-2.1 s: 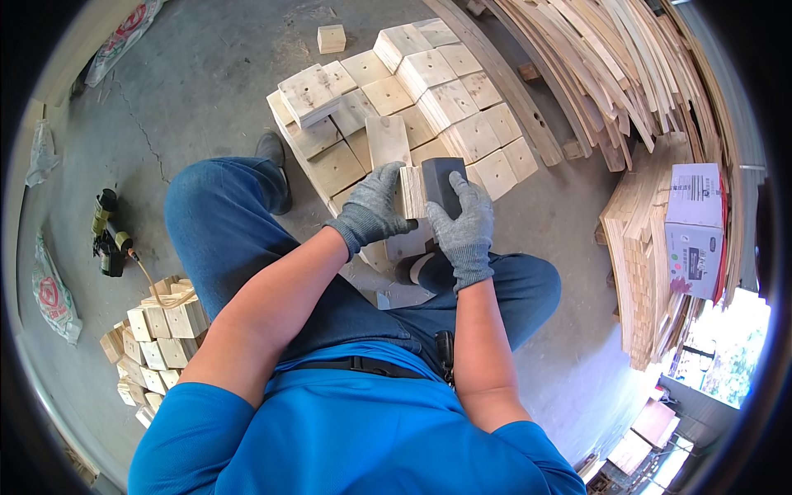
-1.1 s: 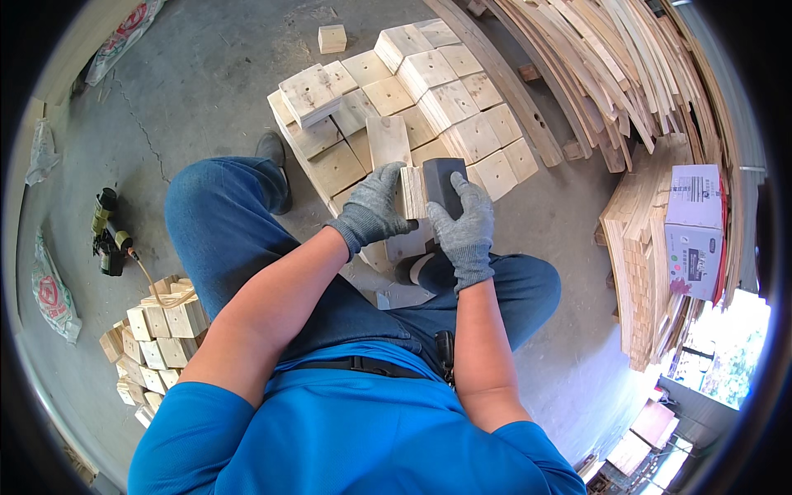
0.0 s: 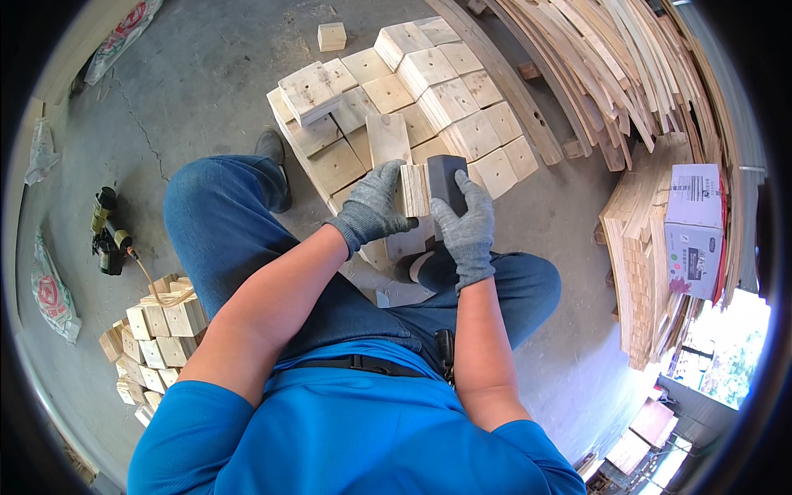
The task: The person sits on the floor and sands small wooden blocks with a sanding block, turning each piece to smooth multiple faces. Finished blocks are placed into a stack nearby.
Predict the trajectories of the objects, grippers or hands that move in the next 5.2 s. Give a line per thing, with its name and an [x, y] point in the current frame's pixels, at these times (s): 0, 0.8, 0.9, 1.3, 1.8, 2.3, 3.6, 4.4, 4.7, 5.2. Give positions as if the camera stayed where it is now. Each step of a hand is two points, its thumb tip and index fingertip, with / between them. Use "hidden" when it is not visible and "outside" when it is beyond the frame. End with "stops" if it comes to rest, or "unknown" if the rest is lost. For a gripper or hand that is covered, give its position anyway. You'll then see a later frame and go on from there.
dark gray sanding block: [448, 188] [451, 193] [451, 193] [451, 194] [453, 194] [454, 196] [448, 198] [429, 168] [432, 233] [432, 154]
right hand: [434, 204]/[459, 175] [440, 199]/[463, 176] [440, 199]/[463, 176] [443, 198]/[461, 177] [447, 197]/[462, 177] [449, 199]/[459, 184] [434, 219]/[462, 185] [416, 185]/[432, 150] [417, 260]/[434, 221] [418, 171]/[437, 138]

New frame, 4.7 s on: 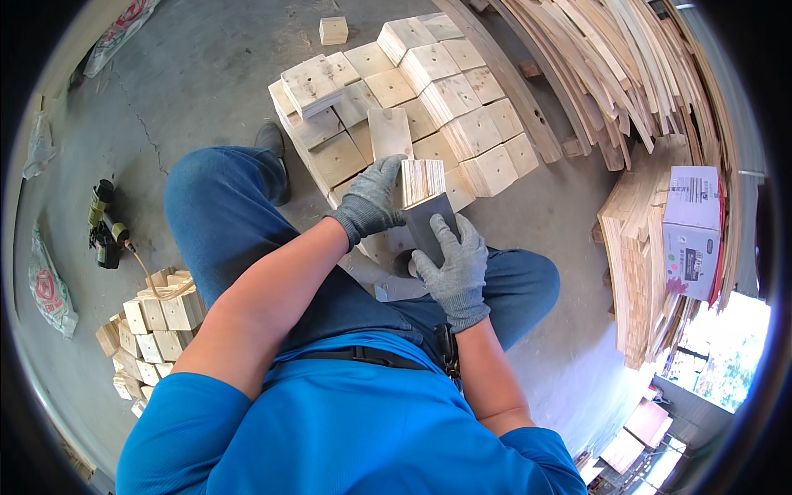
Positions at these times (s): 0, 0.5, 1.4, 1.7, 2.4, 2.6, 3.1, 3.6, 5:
dark gray sanding block: [434, 228] [436, 149] [449, 166] [448, 225] [478, 211] [471, 220] [458, 214] [457, 216] [434, 219]
left hand: [408, 215]/[402, 158] [411, 214]/[404, 157] [409, 216]/[403, 158] [408, 218]/[403, 160] [409, 217]/[399, 156] [411, 218]/[394, 150] [412, 214]/[403, 149] [412, 198]/[414, 141] [412, 223]/[398, 159]
right hand: [419, 254]/[436, 215] [421, 166]/[441, 134] [435, 183]/[457, 151] [433, 250]/[455, 213] [473, 214]/[489, 195] [468, 222]/[480, 206] [455, 216]/[470, 200] [452, 219]/[468, 203] [419, 244]/[441, 208]

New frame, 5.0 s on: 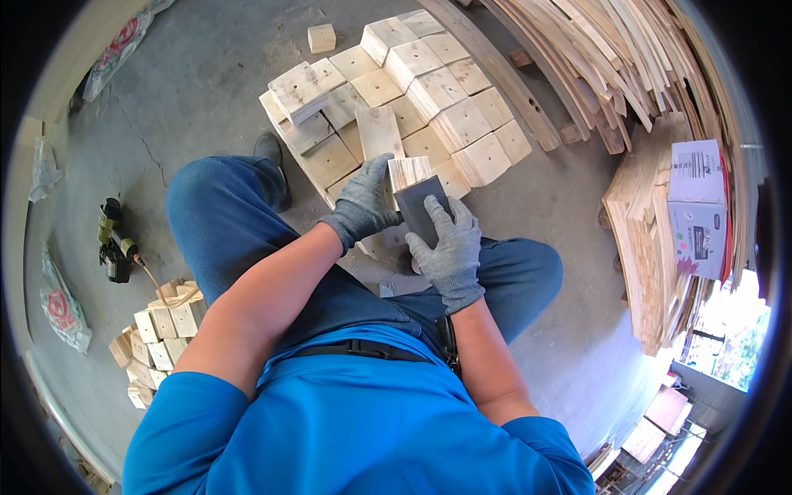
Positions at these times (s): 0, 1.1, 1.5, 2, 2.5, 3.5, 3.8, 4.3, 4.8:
layered wooden block: [410, 177] [400, 190] [414, 182] [399, 188] [417, 184] [414, 181] [413, 185] [409, 186] [404, 176]
dark gray sanding block: [426, 212] [414, 157] [440, 214] [416, 159] [432, 227] [429, 213] [437, 150] [475, 212] [460, 204]
right hand: [414, 237]/[432, 199] [400, 172]/[422, 141] [423, 233]/[446, 198] [403, 176]/[423, 143] [418, 253]/[436, 213] [419, 239]/[436, 199] [429, 169]/[448, 138] [466, 214]/[487, 195] [454, 210]/[474, 191]

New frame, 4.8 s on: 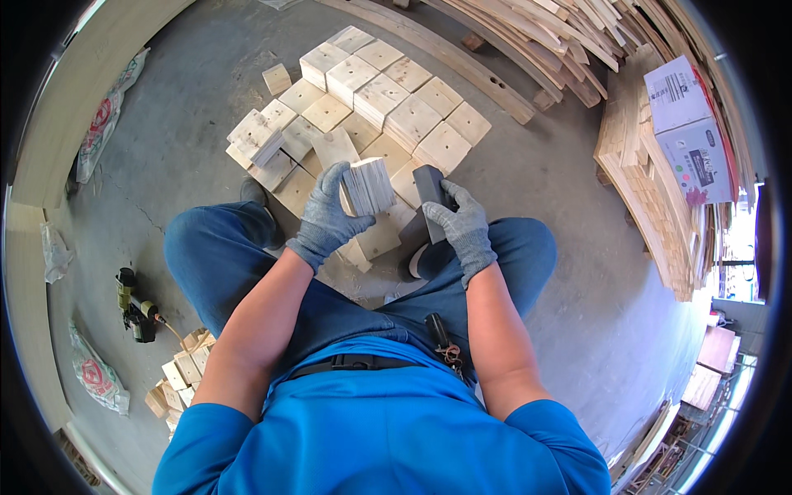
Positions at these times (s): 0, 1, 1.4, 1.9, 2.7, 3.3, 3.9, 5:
dark gray sanding block: [432, 200] [428, 202] [427, 203] [395, 205] [401, 230] [389, 204] [367, 163] [375, 185]
left hand: [368, 220]/[345, 165] [359, 232]/[332, 169] [365, 227]/[340, 170] [373, 231]/[347, 180] stops

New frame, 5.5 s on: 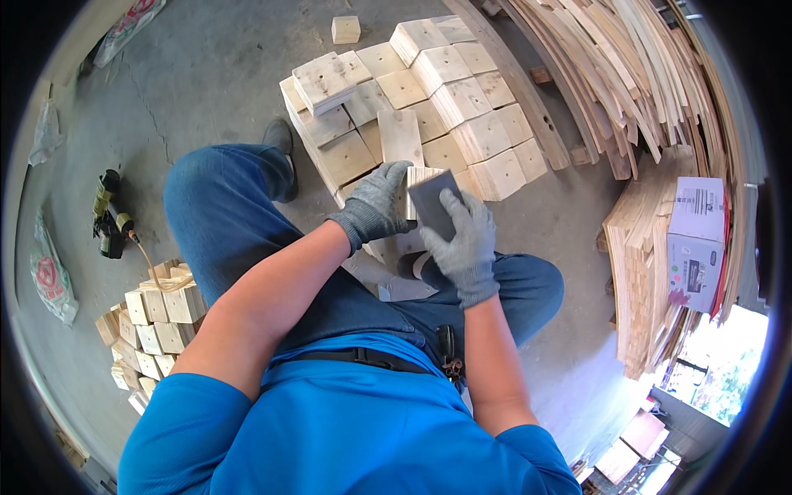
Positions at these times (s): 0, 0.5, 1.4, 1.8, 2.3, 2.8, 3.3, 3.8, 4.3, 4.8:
layered wooden block: [421, 183] [426, 193] [433, 198] [432, 195] [434, 211] [418, 207] [412, 206] [421, 207] [416, 203] [419, 193]
dark gray sanding block: [437, 205] [482, 204] [468, 217] [468, 216] [465, 213] [453, 217] [440, 192] [495, 231] [474, 221] [462, 216]
left hand: [413, 223]/[408, 167] [411, 223]/[407, 165] [411, 227]/[426, 169] [411, 228]/[426, 177] [408, 240]/[430, 187] [412, 240]/[408, 171] [413, 237]/[413, 175] [411, 241]/[408, 172] [399, 233]/[400, 171] [422, 226]/[415, 175]
right hand: [428, 232]/[447, 192] [470, 212]/[494, 188] [458, 228]/[482, 207] [457, 226]/[480, 206] [454, 222]/[478, 201] [438, 243]/[466, 209] [432, 218]/[452, 182] [484, 236]/[508, 216] [464, 229]/[489, 209] [453, 230]/[476, 207]

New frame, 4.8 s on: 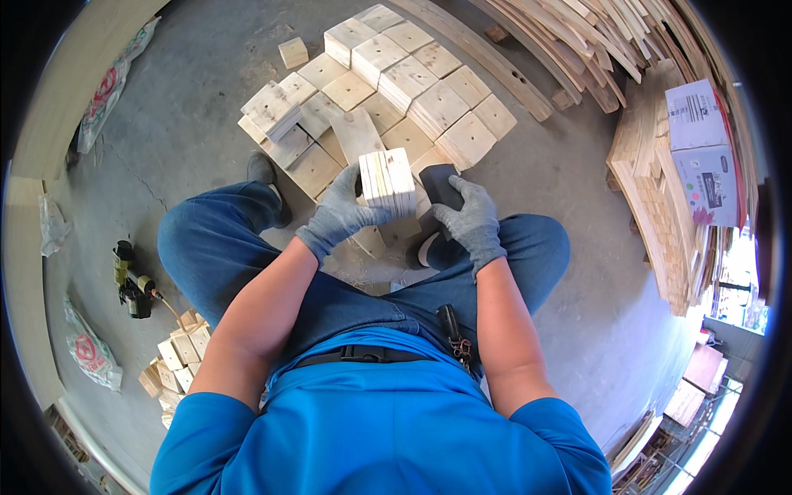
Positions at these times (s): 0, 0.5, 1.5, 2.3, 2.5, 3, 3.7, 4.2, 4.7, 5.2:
layered wooden block: [386, 183] [393, 193] [397, 190] [406, 209] [407, 206] [397, 192] [403, 200] [404, 200] [391, 192] [337, 125]
left hand: [395, 214]/[380, 167] [385, 199]/[391, 182] [398, 224]/[386, 168] [394, 243]/[389, 178] [394, 242]/[390, 177] [381, 218]/[375, 159] [381, 224]/[393, 168] [404, 232]/[391, 168] [391, 210]/[363, 160] [340, 140]/[303, 101]

